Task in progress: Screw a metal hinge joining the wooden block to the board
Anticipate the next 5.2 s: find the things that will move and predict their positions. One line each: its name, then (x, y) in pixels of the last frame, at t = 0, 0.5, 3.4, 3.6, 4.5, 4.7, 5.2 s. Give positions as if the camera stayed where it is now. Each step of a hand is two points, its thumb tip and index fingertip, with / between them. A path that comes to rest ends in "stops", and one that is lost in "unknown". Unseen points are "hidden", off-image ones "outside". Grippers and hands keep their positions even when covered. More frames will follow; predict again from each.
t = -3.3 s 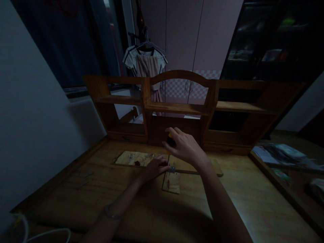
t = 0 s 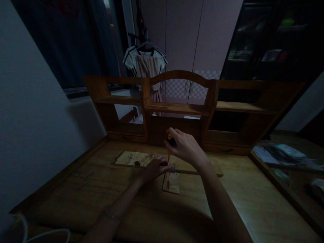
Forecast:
yellow and black screwdriver: (170, 147) (170, 147) (204, 193) (204, 193) (203, 192) (206, 181) (195, 157)
left hand: (171, 167)/(167, 167) (171, 167)/(167, 168) (141, 152)/(142, 148) (173, 160)/(175, 156) (174, 167)/(176, 165) stops
right hand: (168, 142)/(168, 136) (169, 141)/(167, 135) (207, 216)/(208, 202) unknown

